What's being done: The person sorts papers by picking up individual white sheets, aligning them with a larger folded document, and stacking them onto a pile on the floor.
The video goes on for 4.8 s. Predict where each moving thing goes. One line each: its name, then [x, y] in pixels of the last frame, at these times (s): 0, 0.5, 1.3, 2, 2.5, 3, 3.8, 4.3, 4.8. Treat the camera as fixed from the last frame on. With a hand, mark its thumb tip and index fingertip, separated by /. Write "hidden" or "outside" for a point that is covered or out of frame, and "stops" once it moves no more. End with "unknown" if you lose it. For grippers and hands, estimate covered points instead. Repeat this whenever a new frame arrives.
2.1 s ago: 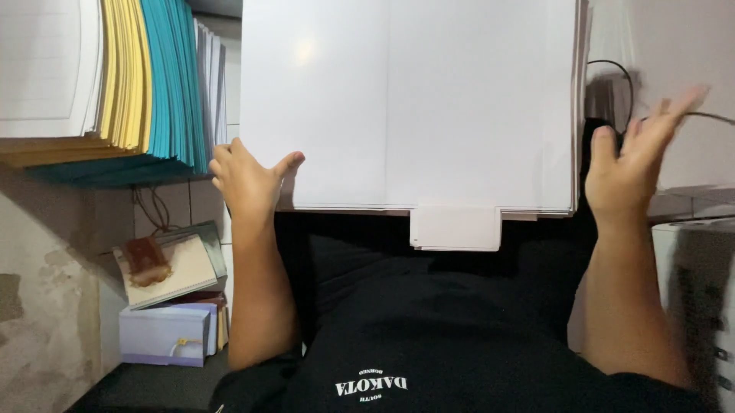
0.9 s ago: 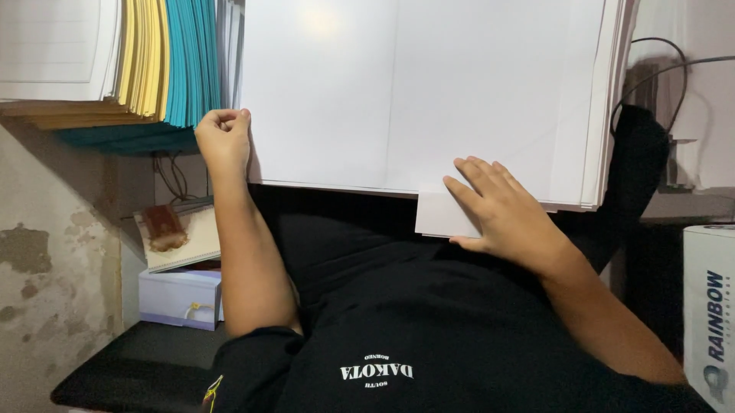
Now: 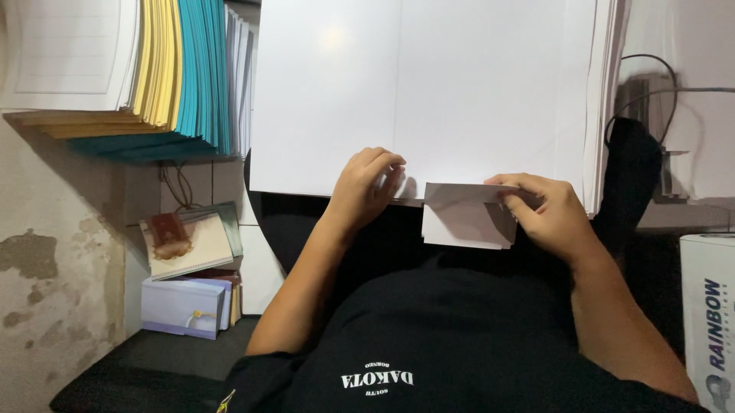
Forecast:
white card folder: [419, 92] [415, 81] [411, 81] [409, 84] [405, 77] [400, 82] [399, 77] [366, 83] [348, 82]
left hand: [401, 169]/[403, 163] [427, 161]/[430, 114] [418, 150]/[423, 110] [454, 187]/[449, 129] [455, 190]/[466, 150] [402, 192]/[431, 167] [443, 154]/[444, 148] [420, 168]/[428, 135] [468, 188]/[464, 135]
right hand: [498, 196]/[494, 201] [483, 168]/[485, 142] [434, 161]/[448, 118] [472, 159]/[504, 118] [588, 144]/[589, 123] [542, 171]/[568, 161] [542, 170]/[578, 141] [490, 183]/[520, 129] [471, 171]/[467, 139]

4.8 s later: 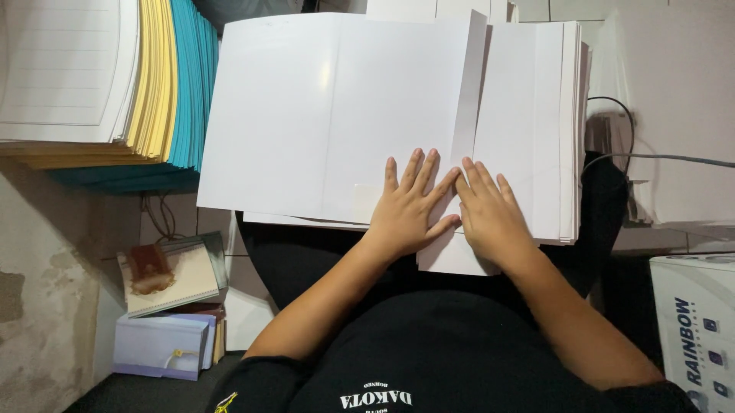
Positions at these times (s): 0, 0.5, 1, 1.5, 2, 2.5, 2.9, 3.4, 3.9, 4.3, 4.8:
white card folder: [342, 117] [340, 119] [342, 118] [342, 121] [344, 119] [341, 121] [342, 120] [350, 117] [432, 156] [413, 121] [413, 117]
left hand: [461, 219]/[455, 169] [455, 210]/[452, 167] [456, 207]/[452, 165] [455, 207]/[451, 163] [456, 207]/[452, 164] [455, 206]/[445, 162] [457, 211]/[441, 159] [447, 215]/[473, 200] [356, 258]/[353, 255] [252, 109]/[254, 127] [320, 97]/[281, 73]
right hand: [462, 202]/[457, 172] [455, 166]/[465, 130] [454, 151]/[467, 116] [454, 91]/[471, 58] [460, 80]/[475, 46] [454, 147]/[466, 113] [479, 158]/[483, 132] [474, 134]/[466, 138] [535, 111]/[517, 111] [543, 100]/[544, 104] [502, 122]/[518, 103]

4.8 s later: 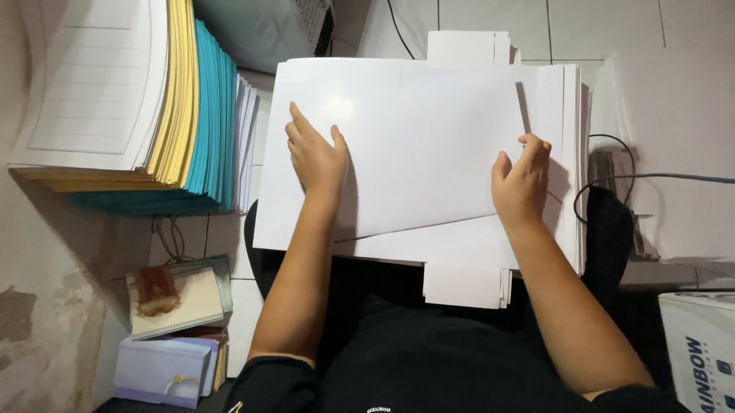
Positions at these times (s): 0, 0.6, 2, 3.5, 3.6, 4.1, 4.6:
left hand: [330, 129]/[295, 107] [421, 137]/[401, 104] [361, 130]/[343, 106] [365, 129]/[343, 102] [347, 133]/[321, 110] [344, 181]/[312, 157] [405, 120]/[390, 89]
right hand: [505, 155]/[521, 138] [445, 154]/[459, 125] [456, 111]/[477, 80] [443, 110]/[453, 76] [461, 111]/[475, 77] [488, 160]/[514, 126] [411, 119]/[423, 84]

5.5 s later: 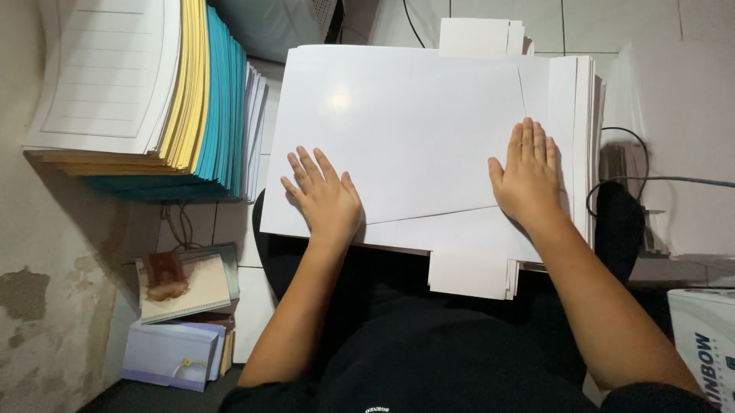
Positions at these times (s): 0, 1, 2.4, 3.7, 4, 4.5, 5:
white card folder: [423, 140] [426, 147] [392, 115] [94, 106] [98, 102] [105, 74] [105, 74]
left hand: [345, 174]/[316, 152] [353, 125]/[348, 115] [316, 199]/[323, 194] [106, 140]/[122, 149] [103, 133]/[118, 152] [297, 189]/[258, 176] [313, 198]/[261, 180]
right hand: [490, 160]/[518, 130] [501, 180]/[525, 158] [466, 175]/[448, 158] [344, 219]/[344, 192] [343, 221]/[344, 192] [374, 184]/[366, 183] [461, 259]/[459, 235]

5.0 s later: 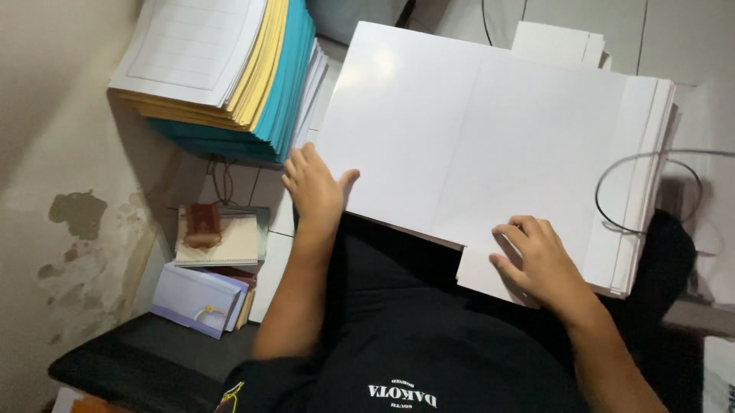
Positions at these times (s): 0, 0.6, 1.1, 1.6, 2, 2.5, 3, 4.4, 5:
white card folder: [480, 155] [459, 132] [448, 137] [446, 139] [444, 138] [441, 138] [442, 136] [418, 127] [414, 126]
left hand: [356, 174]/[309, 149] [306, 146]/[301, 140] [393, 177]/[388, 153] [472, 210]/[474, 173] [471, 211]/[475, 174] [469, 212]/[480, 178] [492, 249]/[510, 208] [475, 244]/[499, 228] [467, 247]/[497, 229]
right hand: [494, 255]/[495, 231] [502, 284]/[501, 254] [510, 213]/[506, 210] [475, 223]/[483, 188] [476, 222]/[491, 187] [484, 217]/[502, 181] [554, 213]/[585, 176] [508, 211]/[523, 178] [501, 199]/[528, 169]

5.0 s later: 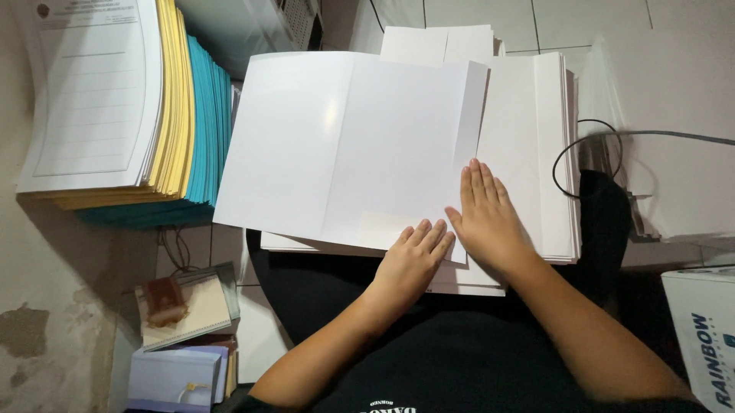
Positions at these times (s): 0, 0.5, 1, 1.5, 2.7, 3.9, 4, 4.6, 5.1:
white card folder: [354, 151] [353, 156] [348, 157] [351, 154] [402, 168] stops
left hand: [429, 258]/[452, 233] [428, 257]/[451, 232] [427, 257]/[449, 233] [432, 254]/[450, 232] [295, 158]/[291, 155] [381, 150]/[365, 124] [381, 150]/[364, 124] [364, 146]/[328, 129] [339, 144]/[314, 126]
right hand: [448, 205]/[467, 170] [458, 129]/[476, 100] [454, 162]/[469, 130] [454, 133]/[472, 103] [494, 157]/[516, 124] [390, 160]/[392, 127] [401, 144]/[411, 110] [451, 155]/[474, 121] [438, 126]/[455, 94]

